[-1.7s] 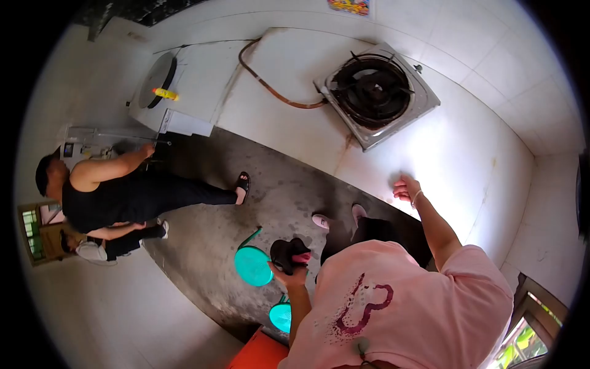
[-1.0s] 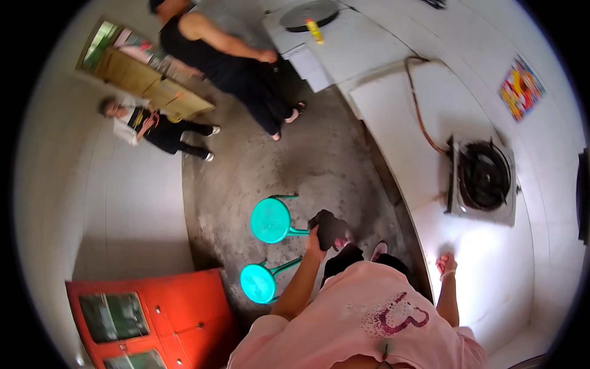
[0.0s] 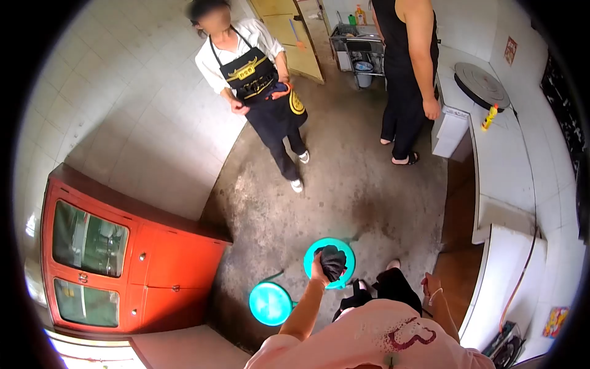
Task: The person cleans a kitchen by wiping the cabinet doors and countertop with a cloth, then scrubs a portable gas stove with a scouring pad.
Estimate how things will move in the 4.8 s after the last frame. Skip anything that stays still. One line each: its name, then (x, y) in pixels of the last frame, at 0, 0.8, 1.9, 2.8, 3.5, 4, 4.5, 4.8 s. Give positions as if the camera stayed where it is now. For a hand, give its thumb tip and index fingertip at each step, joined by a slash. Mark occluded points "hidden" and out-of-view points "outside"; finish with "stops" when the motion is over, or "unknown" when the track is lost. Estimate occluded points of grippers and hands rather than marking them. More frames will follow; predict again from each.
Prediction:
dark gray cloth with pink patch: (332, 262) (358, 147) (365, 119) (361, 127) (369, 122) (357, 129) stops
left hand: (322, 249)/(334, 247) (352, 135)/(362, 137) (366, 110)/(373, 112) (360, 118)/(367, 119) (370, 114)/(379, 118) (356, 117)/(364, 123) (355, 120)/(363, 121) (352, 120)/(359, 123)
right hand: (427, 269)/(424, 281) (443, 201)/(440, 207) (425, 204)/(417, 208) (427, 200)/(419, 205) (555, 103)/(565, 110) unknown

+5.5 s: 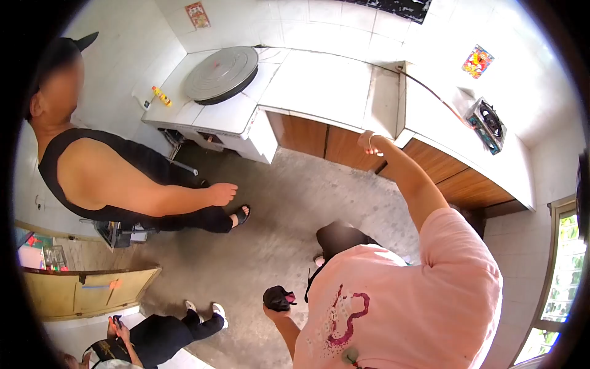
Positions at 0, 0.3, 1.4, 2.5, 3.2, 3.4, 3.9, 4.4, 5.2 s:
dark gray cloth with pink patch: (277, 298) (261, 312) (205, 325) (135, 268) (131, 267) (127, 261) hidden hidden hidden
steel wool scouring pad: hidden hidden hidden (119, 234) (144, 200) (141, 205) (110, 197) (109, 190) (113, 192)
left hand: (263, 300)/(267, 291) (249, 304)/(254, 297) (193, 327)/(196, 318) (127, 260)/(125, 258) (128, 240)/(127, 235) (122, 237)/(121, 234) (123, 220)/(123, 214) (149, 209)/(148, 207) (123, 206)/(123, 205)
right hand: (360, 149)/(367, 154) (351, 199)/(352, 200) (270, 242)/(271, 238) (123, 241)/(120, 240) (146, 209)/(144, 204) (137, 208)/(140, 202) (107, 193)/(109, 193) (105, 184)/(106, 185) (111, 188)/(111, 190)

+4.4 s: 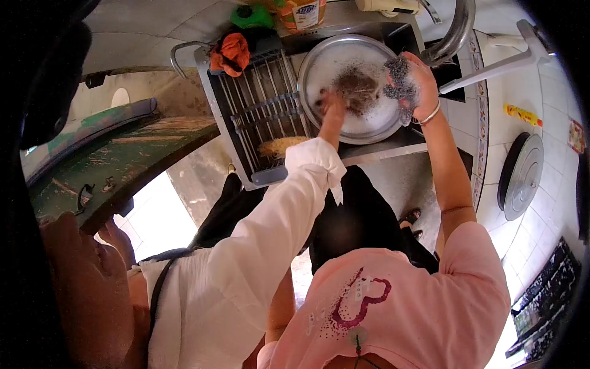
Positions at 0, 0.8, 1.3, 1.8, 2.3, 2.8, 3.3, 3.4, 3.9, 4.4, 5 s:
dark gray cloth with pink patch: hidden hidden hidden hidden (344, 284) (362, 303) (394, 292) (400, 292) (424, 311) (442, 313) (467, 310)
steel wool scouring pad: (400, 83) (394, 89) (381, 87) (376, 107) (304, 229) (275, 275) (335, 308) (344, 312) (380, 327) (414, 332) (447, 329)
left hand: (349, 104)/(346, 93) (350, 92)/(348, 88) (348, 79)/(346, 68) (301, 248)/(304, 240) (336, 289)/(336, 285) (364, 308)/(362, 303) (403, 297)/(403, 288) (409, 296)/(407, 289) (432, 311)/(428, 308) (448, 313)/(446, 308) (466, 312)/(468, 308)
right hand: (406, 56)/(396, 51) (399, 77)/(389, 70) (380, 85)/(377, 76) (380, 117)/(370, 93) (340, 167)/(334, 152) (283, 276)/(276, 274) (315, 303)/(312, 302) (320, 301)/(318, 299) (384, 327)/(383, 326) (418, 333)/(416, 331) (447, 329)/(448, 329)

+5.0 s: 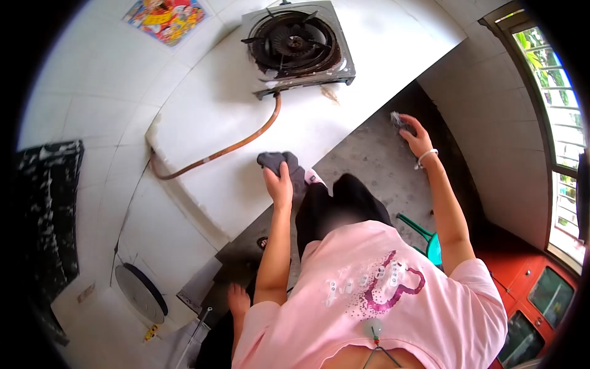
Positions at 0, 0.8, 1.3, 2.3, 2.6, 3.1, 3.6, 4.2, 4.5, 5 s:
dark gray cloth with pink patch: (279, 164) (316, 114) (317, 114) (316, 110) (316, 110) (315, 111) (315, 110) (314, 109) (311, 104) (309, 104)
steel wool scouring pad: (402, 124) (330, 11) (323, 8) (333, 24) (335, 27) (326, 19) (335, 31) (302, 77) (327, 75) (315, 79)
left hand: (284, 161)/(276, 157) (303, 101)/(292, 99) stops
right hand: (400, 130)/(400, 116) (336, 15)/(334, 10) (329, 10)/(329, 9) (343, 22)/(334, 22) (344, 23)/(334, 23) (338, 17)/(328, 18) (348, 34)/(337, 30) (320, 75)/(308, 73) (338, 74)/(323, 72) (328, 76)/(311, 74)

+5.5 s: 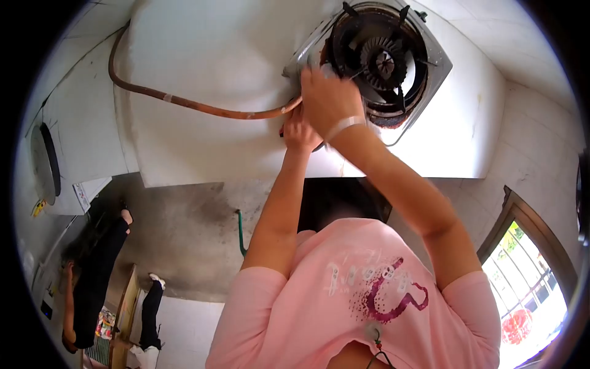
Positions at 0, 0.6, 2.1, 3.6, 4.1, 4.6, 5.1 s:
dark gray cloth with pink patch: (315, 144) hidden (324, 124) (300, 128) stops
steel wool scouring pad: (302, 66) (284, 83) (439, 148) (434, 46) (441, 67) (464, 86) (407, 9)
left hand: (326, 118)/(313, 93) (321, 114)/(315, 101) (328, 127)/(326, 112) (364, 97)/(364, 92) stops
right hand: (315, 92)/(313, 72) (300, 105)/(296, 80) (440, 138)/(439, 135) (436, 51)/(437, 46) (442, 68)/(442, 64) (462, 87)/(462, 86) (416, 13)/(413, 8)

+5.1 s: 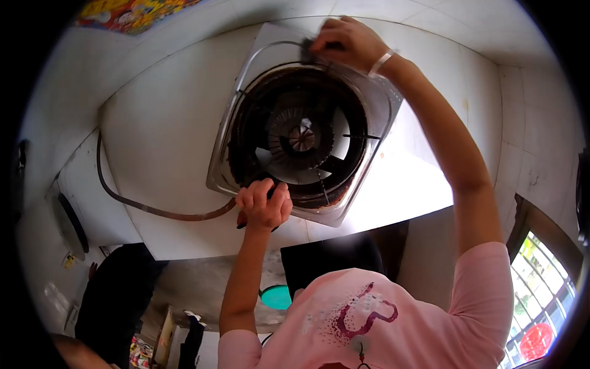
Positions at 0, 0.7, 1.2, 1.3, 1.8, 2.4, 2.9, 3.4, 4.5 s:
steel wool scouring pad: (312, 50) (317, 49) (247, 70) (274, 53) (248, 61) (255, 45) (243, 109) (186, 180) (225, 99)
portable single-burner gas stove: (301, 131) (294, 132) (294, 136) (291, 135) (286, 139) (277, 147) (292, 190) (304, 134) (299, 125)
left hand: (284, 190)/(283, 183) (281, 190)/(281, 184) (282, 191)/(279, 186) (281, 191)/(280, 186) (279, 193)/(277, 189) (270, 191)/(264, 193) (225, 211)/(184, 183) (187, 178)/(180, 168) (231, 101)/(221, 93)
right hand: (326, 49)/(319, 44) (319, 52)/(318, 48) (256, 73)/(253, 67) (278, 55)/(276, 49) (257, 58)/(251, 50) (263, 51)/(254, 42) (240, 80)/(231, 82) (400, 117)/(396, 109) (385, 86)/(396, 72)

